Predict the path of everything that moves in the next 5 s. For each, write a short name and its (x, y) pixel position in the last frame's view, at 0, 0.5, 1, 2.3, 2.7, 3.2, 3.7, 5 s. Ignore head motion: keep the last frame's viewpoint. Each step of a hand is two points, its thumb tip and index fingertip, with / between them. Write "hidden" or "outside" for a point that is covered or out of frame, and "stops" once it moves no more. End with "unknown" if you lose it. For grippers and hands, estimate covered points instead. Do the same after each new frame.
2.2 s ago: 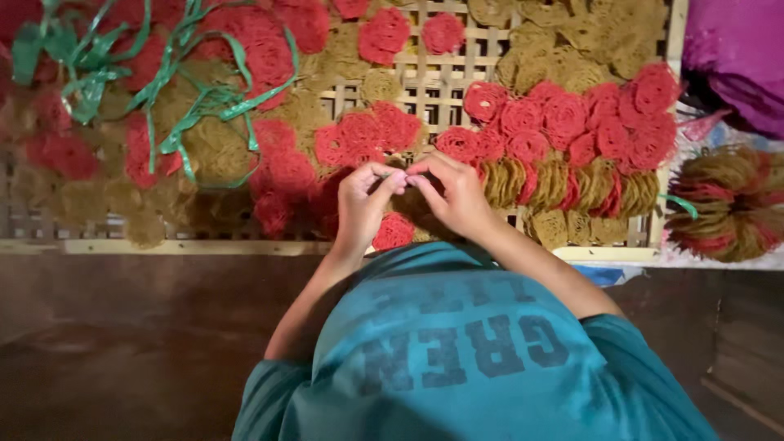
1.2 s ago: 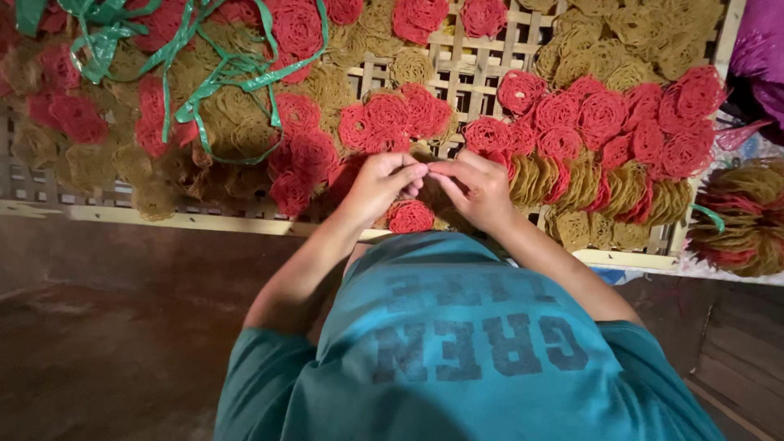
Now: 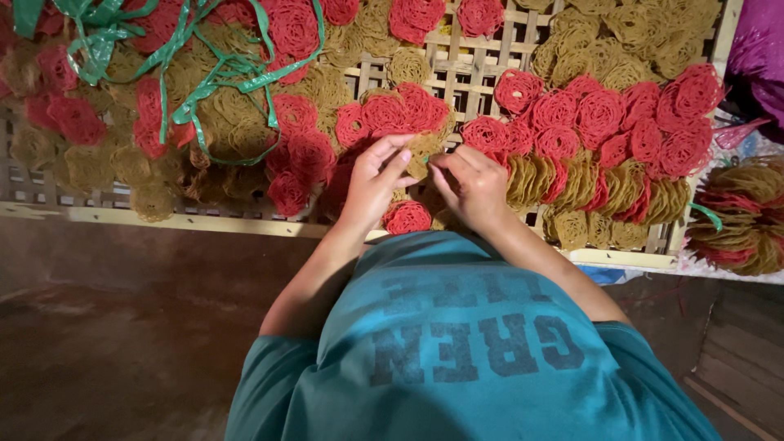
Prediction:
tan round cracker: (420, 156) (436, 147) (437, 140) hidden hidden hidden hidden hidden
left hand: (407, 154)/(415, 140) (421, 161)/(423, 151) (427, 153)/(425, 149) (443, 175)/(442, 149) (430, 153)/(436, 137) (429, 149)/(440, 137) (434, 162)/(447, 139) (415, 173)/(432, 152)
right hand: (433, 166)/(437, 163) (442, 154)/(445, 146) (450, 153)/(442, 137) (480, 155)/(481, 150) (469, 164)/(472, 160) (455, 169)/(457, 162) (455, 163)/(460, 157) (485, 151)/(490, 150)

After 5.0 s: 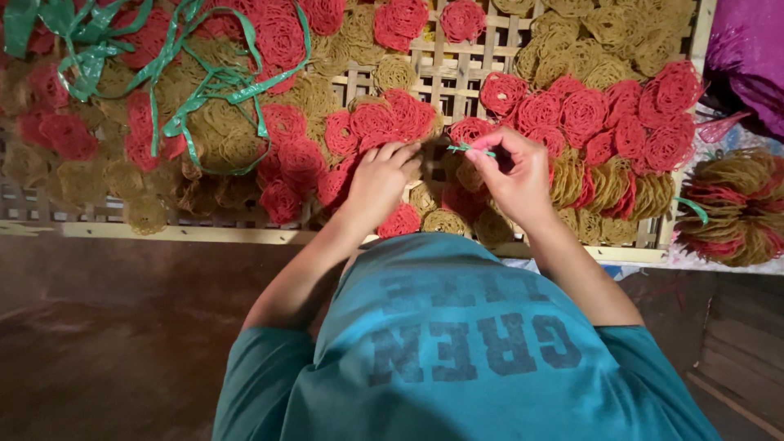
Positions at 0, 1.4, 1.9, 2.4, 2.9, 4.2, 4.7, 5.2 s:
tan round cracker: hidden (436, 160) (465, 166) (466, 170) (462, 171) hidden hidden hidden
tan round cracker: (424, 197) hidden hidden (420, 194) (420, 195) (447, 158) hidden hidden
tan round cracker: (445, 225) (445, 225) (445, 225) (445, 225) (445, 225) (445, 225) (445, 225) (433, 191)
left hand: (404, 178)/(419, 157) (424, 158)/(432, 144) (446, 154)/(451, 146) (424, 198)/(420, 174) (422, 204)/(419, 175) (432, 159)/(433, 157) (452, 157)/(445, 152) (427, 194)/(425, 184)
right hand: (470, 153)/(474, 152) (447, 159)/(453, 156) (514, 159)/(490, 141) (475, 152)/(479, 154) (469, 159)/(468, 156) (456, 165)/(459, 134) (456, 170)/(459, 155) (477, 154)/(469, 141)

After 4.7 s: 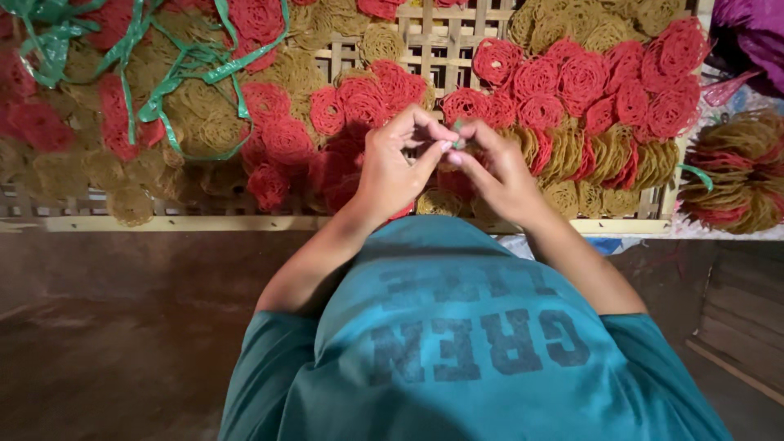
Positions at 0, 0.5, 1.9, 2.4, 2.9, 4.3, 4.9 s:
tan round cracker: (440, 205) (428, 178) (461, 134) hidden hidden hidden hidden
tan round cracker: hidden hidden hidden hidden (402, 130) (449, 163) hidden
left hand: (447, 142)/(440, 136) (423, 180)/(420, 170) (427, 129)/(430, 119) (382, 171)/(396, 159) (393, 134)/(383, 129) (400, 162)/(404, 143) (383, 125)/(373, 123)
right hand: (451, 155)/(454, 139) (474, 137)/(464, 123) (478, 154)/(466, 137) (468, 136)/(465, 132) (440, 153)/(441, 143) (452, 141)/(443, 138) (435, 151)/(441, 148)

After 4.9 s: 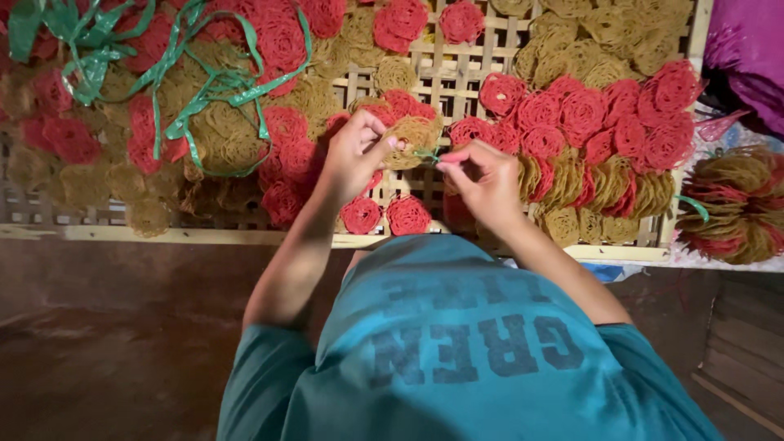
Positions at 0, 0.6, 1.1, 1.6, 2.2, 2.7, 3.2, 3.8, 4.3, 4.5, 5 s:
tan round cracker: (412, 141) (437, 164) (453, 171) hidden hidden hidden hidden hidden hidden hidden hidden
red round cracker: hidden hidden hidden (397, 173) (420, 144) (419, 140) (420, 142) (429, 142) stops
left hand: (392, 138)/(382, 135) (430, 157)/(438, 146) (435, 147)/(440, 125) (398, 172)/(398, 160) (411, 136)/(418, 118) (410, 136)/(418, 114) (408, 140)/(416, 116) (424, 147)/(432, 124) (416, 152)/(417, 117) (418, 155)/(416, 120) (426, 159)/(424, 124)
right hand: (440, 164)/(447, 161) (446, 159)/(449, 137) (463, 151)/(460, 150) (467, 157)/(464, 157) (437, 165)/(446, 162) (439, 162)/(449, 164) (439, 159)/(452, 163) (436, 161)/(448, 165) (451, 156)/(457, 155) (450, 157)/(457, 154) (447, 161)/(452, 158)

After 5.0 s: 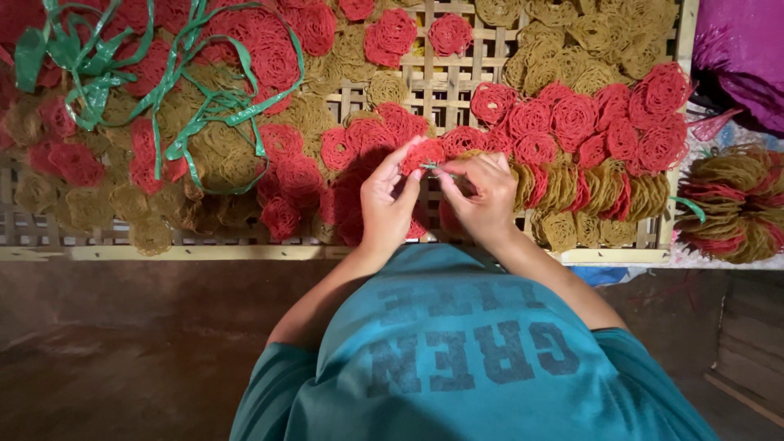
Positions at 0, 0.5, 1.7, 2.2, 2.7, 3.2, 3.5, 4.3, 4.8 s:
red round cracker: (421, 158) (399, 175) hidden hidden hidden hidden hidden hidden hidden
red round cracker: (339, 147) (339, 147) (338, 151) (404, 157) (417, 166) (439, 185) hidden hidden hidden
red round cracker: (279, 143) (279, 143) (279, 143) (279, 143) (279, 143) (279, 143) (268, 146) (414, 146) (426, 178)
left hand: (420, 173)/(416, 139) (394, 177)/(397, 148) (346, 157)/(331, 129) (390, 157)/(397, 131) (412, 162)/(411, 154) (393, 154)/(395, 139) (250, 156)/(268, 142) (401, 157)/(396, 140) (418, 172)/(424, 162)
right hand: (440, 175)/(446, 171) (459, 162)/(447, 159) (443, 174)/(445, 172) (421, 169)/(425, 164) (425, 169)/(426, 158) (442, 164)/(431, 162) (471, 153)/(456, 155) (433, 165)/(430, 157) (435, 172)/(430, 154)

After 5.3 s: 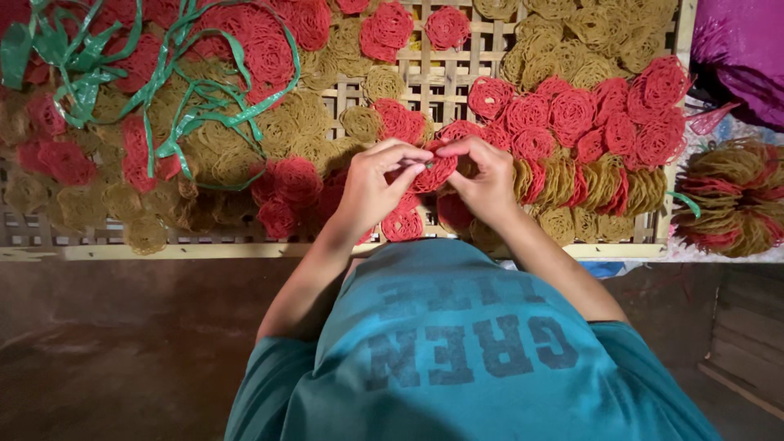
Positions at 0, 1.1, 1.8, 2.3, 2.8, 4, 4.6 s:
green string of threaded crackers: (571, 185) (574, 181) (569, 182) (569, 187) (581, 178) (520, 160) (468, 94)
red round cracker: (490, 98) (490, 98) (435, 95) (443, 143) (467, 133) hidden hidden
left hand: (421, 166)/(428, 156) (470, 96)/(468, 76) (415, 106)/(418, 82) (417, 144)/(436, 125) (440, 141)/(445, 133) (368, 113)/(374, 103) (272, 80)/(279, 75)
right hand: (444, 165)/(443, 151) (454, 168)/(447, 165) (454, 125)/(456, 124) (445, 133)/(458, 121) (446, 161)/(449, 149) (659, 177)/(656, 167) (673, 62)/(671, 66)

